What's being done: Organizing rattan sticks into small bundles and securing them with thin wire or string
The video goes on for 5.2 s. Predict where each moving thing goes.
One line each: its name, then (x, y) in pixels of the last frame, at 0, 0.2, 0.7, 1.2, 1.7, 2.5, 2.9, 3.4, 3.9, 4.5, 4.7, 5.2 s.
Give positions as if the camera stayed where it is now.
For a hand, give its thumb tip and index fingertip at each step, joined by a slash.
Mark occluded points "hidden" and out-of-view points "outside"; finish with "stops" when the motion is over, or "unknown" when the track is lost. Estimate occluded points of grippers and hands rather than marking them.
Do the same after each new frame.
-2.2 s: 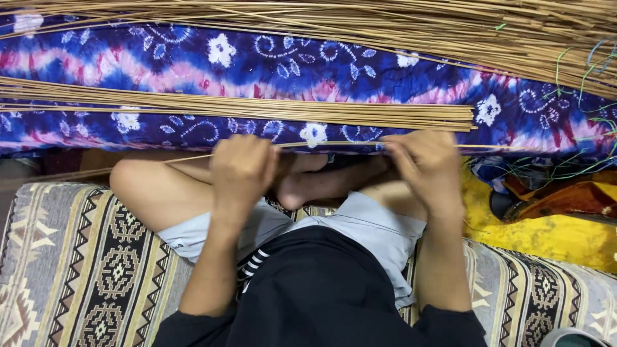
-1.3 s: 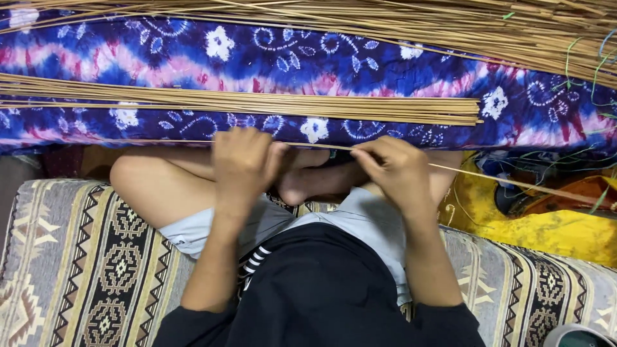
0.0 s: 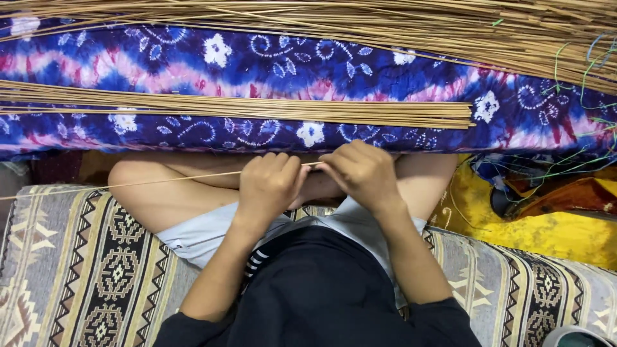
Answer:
single thin rattan stick: (207, 175) (232, 143) (284, 136) (329, 156) (285, 135) (211, 165) (230, 159) (266, 150) (294, 163) (240, 148) (240, 152) (273, 139)
left hand: (306, 165)/(291, 173) (238, 141)/(217, 159) (253, 138)/(239, 150) (286, 149)/(268, 155) (217, 135)/(201, 153) (281, 159)/(270, 166) (295, 161)/(277, 168) (327, 165)/(314, 165) (313, 165)/(300, 165) (267, 143)/(248, 153) (252, 147)/(235, 158) (232, 140)/(221, 146)
right hand: (321, 159)/(328, 161) (396, 141)/(396, 141) (393, 146)/(392, 147) (349, 162)/(350, 162) (382, 148)/(386, 151) (333, 162)/(334, 160) (341, 171)/(339, 166) (337, 178)/(334, 174) (333, 169)/(335, 167) (360, 142)/(360, 142) (353, 145)/(358, 146) (383, 143)/(386, 148)

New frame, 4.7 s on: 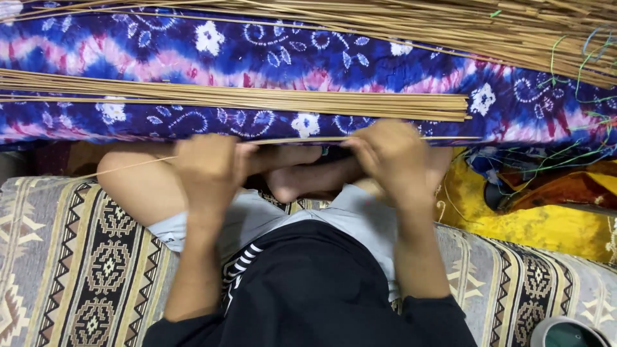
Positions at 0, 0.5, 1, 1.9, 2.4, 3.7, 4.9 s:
single thin rattan stick: (236, 145) (270, 132) (231, 126) hidden hidden hidden hidden
small bundle of rattan sticks: (232, 97) (232, 97) (232, 97) (232, 98) (227, 103) (211, 116) (223, 105)
left hand: (249, 139)/(231, 151) (228, 132)/(217, 139) (214, 127)/(208, 130) (264, 111)/(241, 85) (263, 109)/(243, 89) (228, 101)/(216, 115) (240, 95)/(224, 111)
right hand: (351, 137)/(356, 138) (382, 136)/(384, 140) (405, 119)/(406, 121) (428, 128)/(433, 99) (432, 129)/(439, 116) (459, 106)/(444, 71) (449, 83)/(445, 62)

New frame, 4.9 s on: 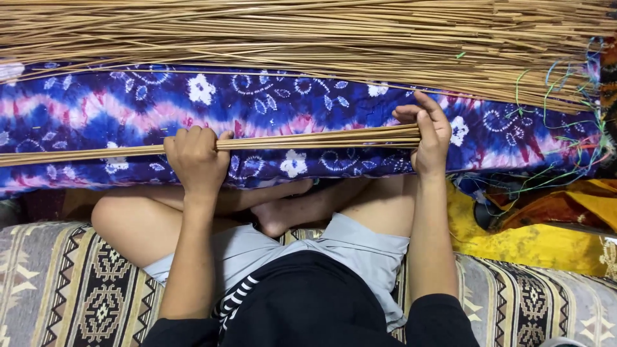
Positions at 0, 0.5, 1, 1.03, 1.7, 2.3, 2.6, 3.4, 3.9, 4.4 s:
small bundle of rattan sticks: (212, 146) (208, 139) (215, 138) (216, 140) (218, 136) (218, 132) stops
left hand: (229, 130)/(213, 146) (250, 142)/(215, 138) (248, 144)/(216, 137) (249, 143)/(218, 138) (251, 139)/(227, 138) (241, 132)/(217, 146) (242, 132)/(216, 146) (243, 129)/(216, 144) stops
right hand: (424, 112)/(420, 92) (427, 113)/(424, 95) (455, 112)/(417, 97) (454, 111)/(417, 96) (442, 113)/(437, 89) (426, 119)/(431, 88) (426, 116)/(435, 89) (435, 111)/(432, 98) (439, 110)/(432, 107) (436, 106)/(431, 102)

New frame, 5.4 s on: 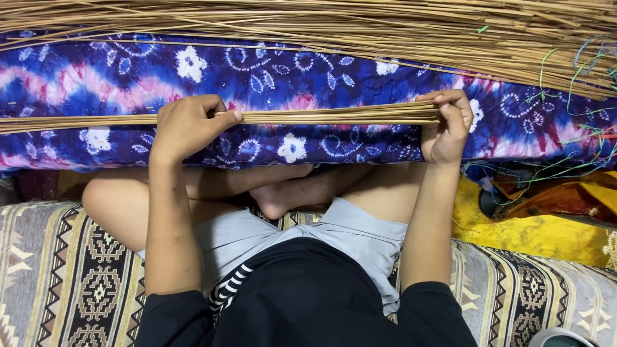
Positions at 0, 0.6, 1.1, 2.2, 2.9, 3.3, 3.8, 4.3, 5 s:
small bundle of rattan sticks: (220, 118) (223, 116) (223, 116) (222, 120) (221, 125) (215, 126) (215, 124) (215, 125) (207, 124)
left hand: (239, 117)/(215, 130) (243, 123)/(216, 126) (247, 126)/(220, 122) (256, 122)/(229, 123) (259, 128)/(233, 120) (260, 132)/(230, 129) (269, 126)/(240, 123) stops
right hand: (445, 104)/(442, 103) (446, 104)/(440, 98) (472, 96)/(458, 69) (480, 93)/(457, 66) (474, 100)/(431, 84) (482, 103)/(453, 64) (473, 97)/(453, 66) (469, 101)/(429, 65) (366, 133)/(377, 119)

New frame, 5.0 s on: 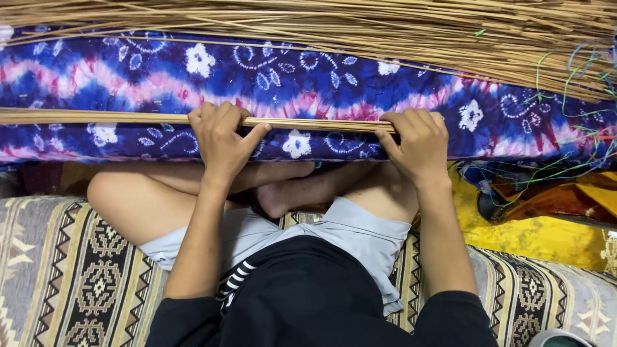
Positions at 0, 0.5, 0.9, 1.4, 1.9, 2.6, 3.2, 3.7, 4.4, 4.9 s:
small bundle of rattan sticks: (214, 120) (228, 119) (239, 126) (245, 127) (247, 131) (243, 131) (241, 131) (240, 135) (240, 127) (243, 127)
left hand: (273, 122)/(247, 123) (254, 127)/(230, 117) (236, 128)/(210, 126) (234, 128)/(209, 123) (233, 132)/(213, 131) (225, 134)/(200, 131) (228, 136)/(202, 135) (228, 141)/(191, 144) (225, 123)/(183, 134) (246, 131)/(221, 126)
right hand: (372, 131)/(382, 117) (406, 129)/(423, 118) (494, 105)/(469, 91) (535, 110)/(481, 75) (517, 112)/(458, 87) (508, 103)/(476, 81) (505, 107)/(493, 102) (473, 101)/(434, 107) (390, 142)/(413, 118) (405, 134)/(430, 124)

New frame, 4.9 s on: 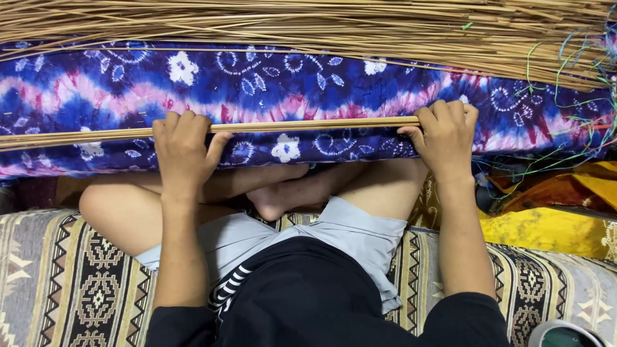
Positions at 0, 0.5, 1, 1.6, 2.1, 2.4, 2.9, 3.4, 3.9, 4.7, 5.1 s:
small bundle of rattan sticks: (229, 128) (229, 127) (221, 128) (209, 130) stops
single thin rattan stick: hidden hidden hidden (238, 55) (243, 75) (242, 62) (224, 143) (203, 169) (247, 160) (231, 151) (185, 160)
left hand: (233, 132)/(208, 127) (242, 132)/(215, 124) (237, 124)/(216, 106) (258, 81)/(249, 59) (252, 78)/(241, 75) (233, 66)/(224, 66) (260, 132)/(252, 143) (265, 160)/(251, 167) (241, 155)/(222, 170) (212, 154)/(203, 161) (213, 153)/(207, 155)
right hand: (394, 129)/(419, 118) (406, 127)/(419, 110) (405, 120)/(412, 105) (359, 81)/(357, 61) (361, 74)/(362, 74) (356, 66)/(358, 62) (304, 126)/(307, 124) (335, 149)/(333, 149) (347, 154)/(352, 156) (358, 160)/(364, 160) (350, 163)/(352, 163)

